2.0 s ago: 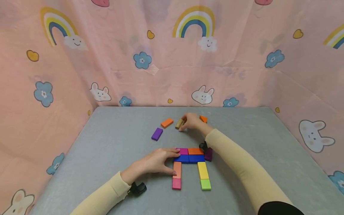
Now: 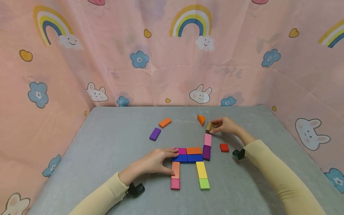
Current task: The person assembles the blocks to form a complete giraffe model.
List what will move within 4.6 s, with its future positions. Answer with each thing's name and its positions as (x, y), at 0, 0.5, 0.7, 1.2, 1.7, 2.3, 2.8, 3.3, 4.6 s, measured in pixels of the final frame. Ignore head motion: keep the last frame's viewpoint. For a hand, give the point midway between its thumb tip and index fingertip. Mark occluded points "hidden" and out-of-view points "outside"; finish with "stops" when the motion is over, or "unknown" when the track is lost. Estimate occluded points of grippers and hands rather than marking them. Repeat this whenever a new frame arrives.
right hand: (215, 126) (214, 126) (214, 126) (213, 127) (214, 128) (199, 113) (176, 116) (171, 119) (172, 125)

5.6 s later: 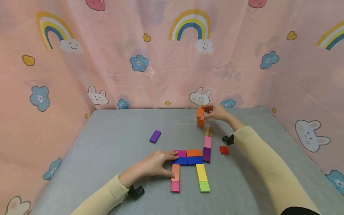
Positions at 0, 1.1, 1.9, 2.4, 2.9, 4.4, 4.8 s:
orange rectangular block: (200, 113) (210, 121) stops
red square block: (224, 150) (224, 150) (224, 150) (224, 150) (224, 150) (224, 143) (221, 126)
right hand: (205, 113) (215, 121) (215, 121) (215, 121) (219, 123) (230, 143) (226, 126)

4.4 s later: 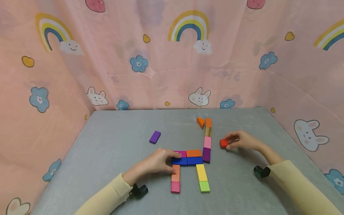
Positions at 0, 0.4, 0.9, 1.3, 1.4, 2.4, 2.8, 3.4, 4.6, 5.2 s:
red square block: (224, 143) (221, 126) (214, 116) (212, 115) (211, 115) (209, 116) (209, 117) hidden hidden hidden
right hand: (229, 143) (226, 126) (219, 115) (217, 114) (216, 114) (215, 116) (215, 115) (209, 118) (203, 121) (202, 120)

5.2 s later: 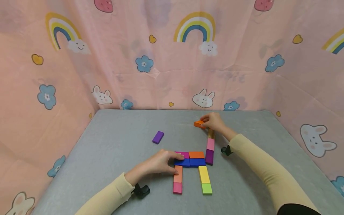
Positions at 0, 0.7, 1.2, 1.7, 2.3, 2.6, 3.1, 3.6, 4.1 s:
orange triangular block: (199, 124) (218, 114) (224, 119) stops
right hand: (205, 122) (223, 113) (230, 117) (228, 118) (227, 118) (229, 117) (220, 132) (214, 148) (214, 150)

